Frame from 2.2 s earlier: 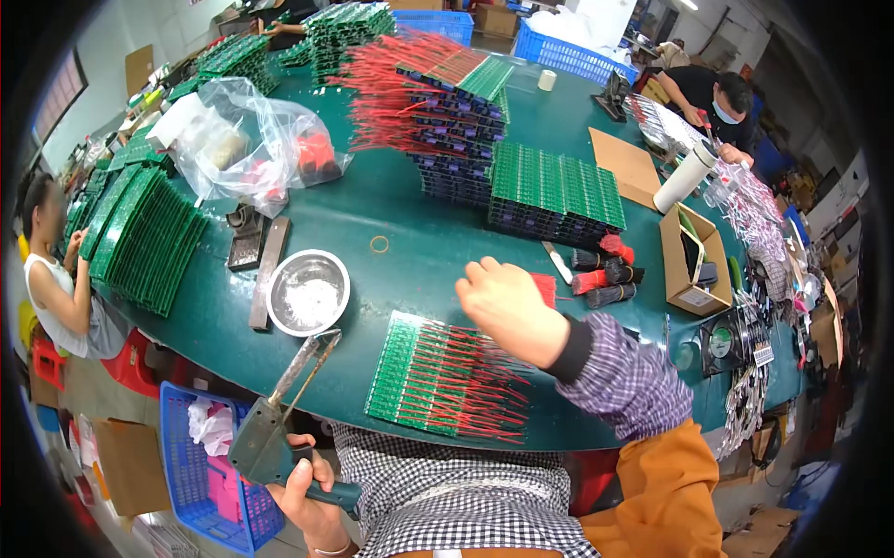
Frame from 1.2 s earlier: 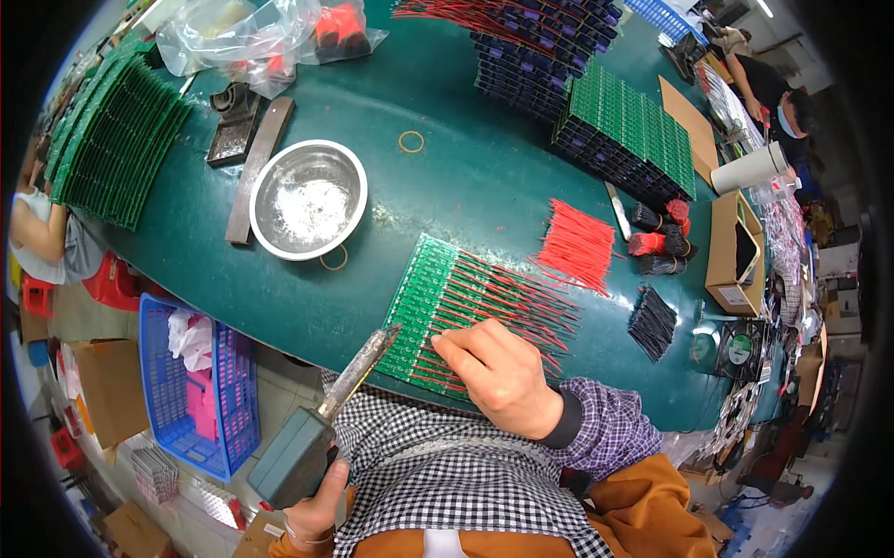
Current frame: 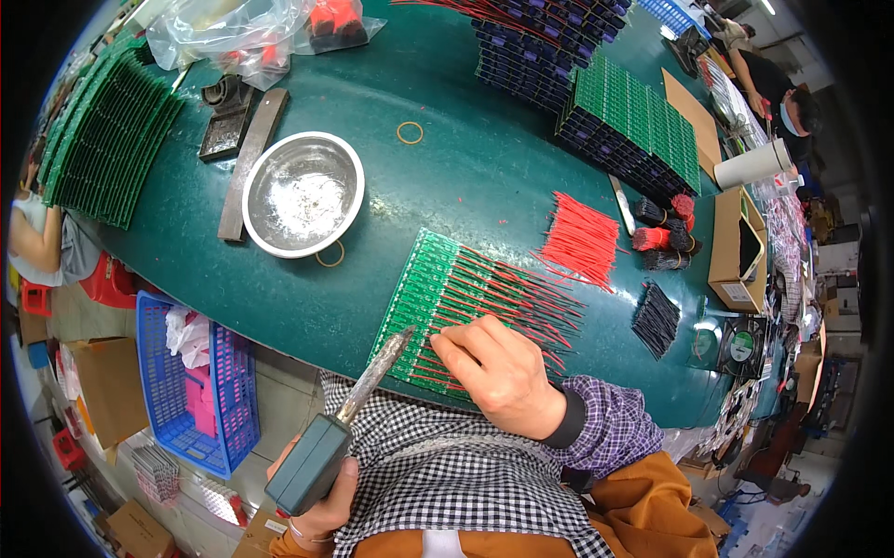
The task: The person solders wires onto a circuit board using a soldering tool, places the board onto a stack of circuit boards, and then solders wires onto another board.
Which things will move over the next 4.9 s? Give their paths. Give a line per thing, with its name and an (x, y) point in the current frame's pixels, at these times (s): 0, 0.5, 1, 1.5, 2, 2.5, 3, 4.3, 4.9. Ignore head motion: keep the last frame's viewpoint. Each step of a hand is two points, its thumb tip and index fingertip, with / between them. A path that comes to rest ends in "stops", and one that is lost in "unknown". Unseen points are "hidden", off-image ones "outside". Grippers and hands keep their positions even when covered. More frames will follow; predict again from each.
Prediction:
dark green soldering gun: (316, 453) (328, 443) (318, 446) (216, 347) (291, 452) (323, 449) (328, 447) (324, 455) (319, 457)
small bunch of red wires: (433, 332) (431, 333) (431, 332) (431, 333) (433, 345) (430, 341) stops
left hand: (346, 466)/(333, 449) (355, 463)/(338, 445) (350, 463)/(333, 444) (256, 369)/(225, 337) (330, 471)/(309, 446) (349, 466)/(334, 448) (350, 466)/(338, 451) (347, 472)/(333, 454) (344, 474)/(332, 458)
right hand: (457, 364)/(445, 337) (455, 363)/(444, 339) (455, 362)/(444, 338) (453, 365)/(440, 338) (455, 371)/(442, 348) (450, 371)/(440, 347) stops

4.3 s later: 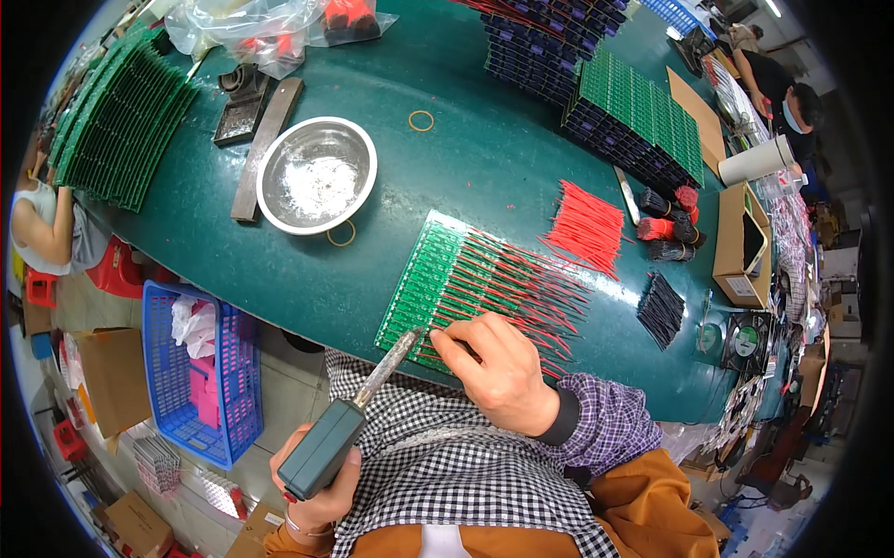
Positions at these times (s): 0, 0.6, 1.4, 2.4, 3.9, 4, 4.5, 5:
dark green soldering gun: (327, 439) (322, 442) (320, 447) (324, 446) (327, 449) (323, 455) stops
small bunch of red wires: (432, 331) (432, 328) (429, 340) (430, 338) (426, 346) stops
right hand: (456, 361)/(440, 335) (456, 358)/(441, 332) (452, 367)/(438, 345) (453, 360)/(437, 342) (448, 371)/(434, 351) (447, 373)/(437, 350) (446, 377)/(436, 353) (449, 367)/(435, 349)

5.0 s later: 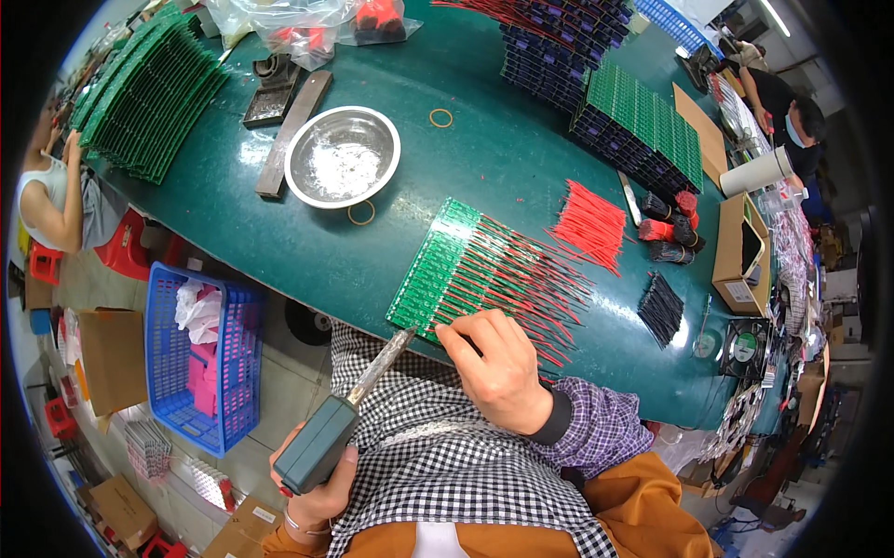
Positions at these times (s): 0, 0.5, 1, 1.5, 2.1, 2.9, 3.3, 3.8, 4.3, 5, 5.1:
dark green soldering gun: (321, 435) (319, 433) (318, 433) (315, 432) (311, 430) (319, 429) (324, 431) (330, 430) (312, 432) (249, 295) (251, 311)
left hand: (348, 455)/(332, 433) (348, 452)/(332, 429) (346, 454)/(329, 432) (344, 450)/(331, 429) (341, 446)/(339, 442) (348, 450)/(331, 426) (353, 450)/(337, 431) (355, 451)/(341, 433) (341, 451)/(334, 437) (291, 311)/(268, 295) (296, 323)/(273, 305)
right hand: (455, 349)/(443, 329) (458, 350)/(451, 330) (451, 335)/(455, 328) (456, 342)/(450, 327) (453, 334)/(452, 325) (449, 352)/(442, 341) (444, 342)/(445, 338) (444, 345)/(442, 336) (443, 344)/(441, 337) (478, 289)/(484, 272) (489, 254)/(496, 223)

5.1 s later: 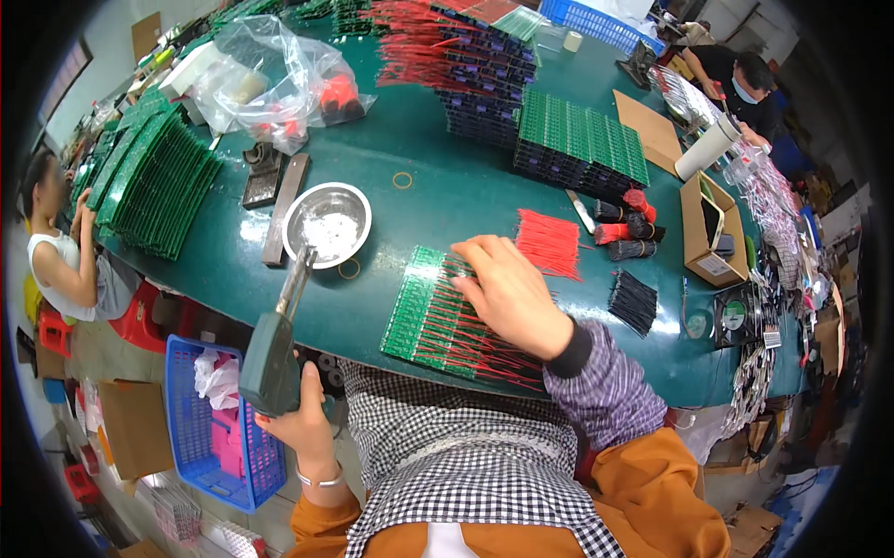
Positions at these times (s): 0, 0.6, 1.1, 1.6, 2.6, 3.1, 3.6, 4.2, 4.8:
dark green soldering gun: (271, 354) (294, 382) (284, 375) (269, 366) (279, 355) (265, 363) (285, 345) (276, 353) (269, 377)
green circuit board with rows of red wires: (439, 314) (446, 327) (466, 284) outside (490, 3) (498, 13) stops
green circuit board panel: (613, 146) (613, 146) (613, 146) (613, 146) (613, 146) (613, 146) (603, 156) (631, 143) (486, 315)
left hand: (309, 361)/(288, 349) (329, 391)/(311, 377) (316, 382)/(298, 369) (303, 369)/(278, 358) (310, 363)/(286, 351) (305, 366)/(283, 352) (325, 353)/(303, 332) (321, 358)/(291, 336) (305, 377)/(281, 363)
right hand: (459, 285)/(459, 259) (454, 303)/(464, 268) (505, 264)/(491, 233) outside (516, 25)/(500, 24) (589, 90)/(573, 96) (612, 165)/(627, 169) (652, 164)/(642, 157) (507, 277)/(477, 256)

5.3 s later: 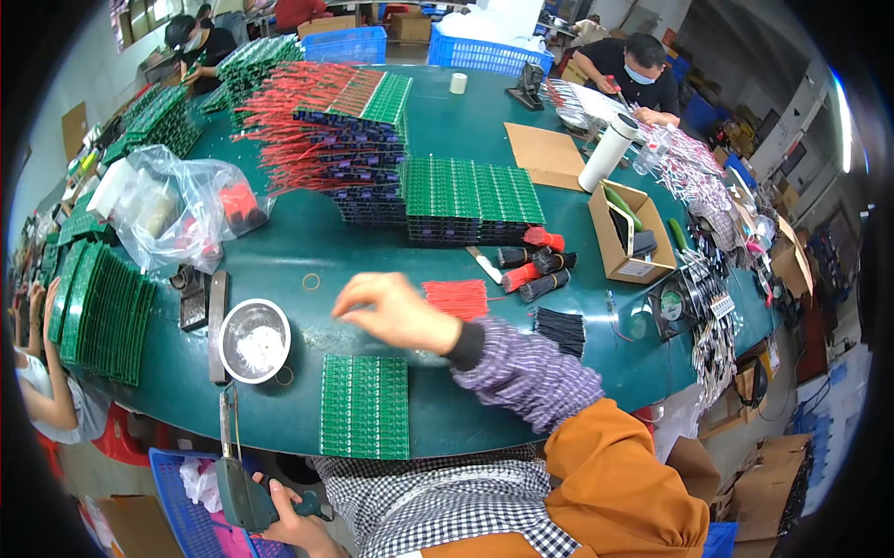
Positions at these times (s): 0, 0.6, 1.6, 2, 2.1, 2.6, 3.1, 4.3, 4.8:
dark green soldering gun: (240, 488) (309, 450) (289, 469) (304, 469) (315, 468) (347, 473) (355, 470) (345, 479) (351, 478)
small bunch of red wires: hidden (437, 291) (428, 334) (423, 364) (423, 367) (420, 374) stops
left hand: (269, 480)/(252, 474) (342, 452)/(327, 439) (329, 474)/(291, 452) (345, 480)/(310, 454) (350, 483)/(317, 456) (376, 483)/(361, 473) (381, 483)/(366, 469) (371, 489)/(354, 473) (375, 491)/(360, 475)
right hand: (352, 320)/(344, 312) (448, 299)/(441, 292) (445, 361)/(445, 355) (447, 370)/(438, 363) (443, 373)/(430, 364) (438, 383)/(425, 370) stops

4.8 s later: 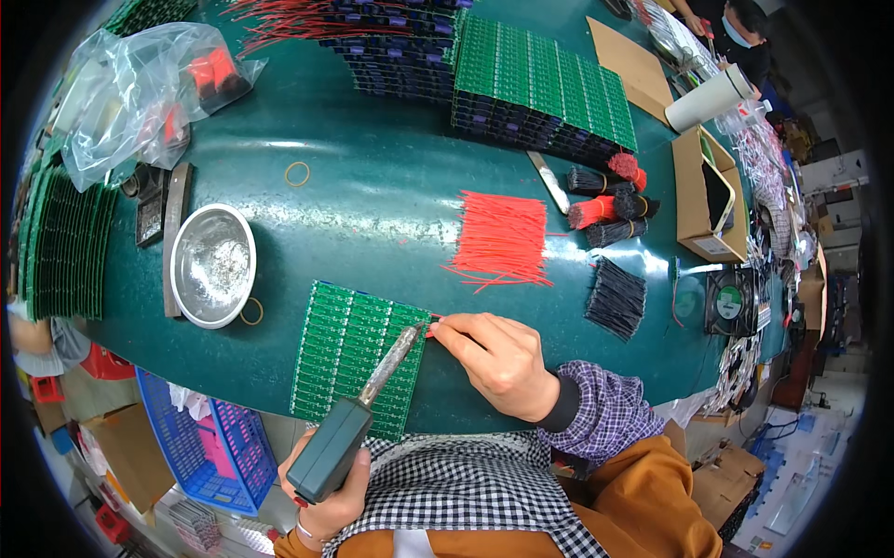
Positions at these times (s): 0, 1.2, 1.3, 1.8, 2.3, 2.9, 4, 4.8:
dark green soldering gun: (332, 441) (324, 451) (324, 452) (335, 446) (326, 454) (323, 459) (320, 464) (330, 464)
small bunch of red wires: (432, 329) (432, 340) (429, 340) (427, 340) (425, 340) (424, 351) (425, 348) (421, 358)
left hand: (361, 459)/(344, 438) (356, 464)/(337, 444) (356, 464)/(338, 445) (362, 458)/(345, 442) (355, 467)/(341, 450) (354, 471)/(338, 453) (351, 474)/(335, 459) (357, 475)/(341, 460)

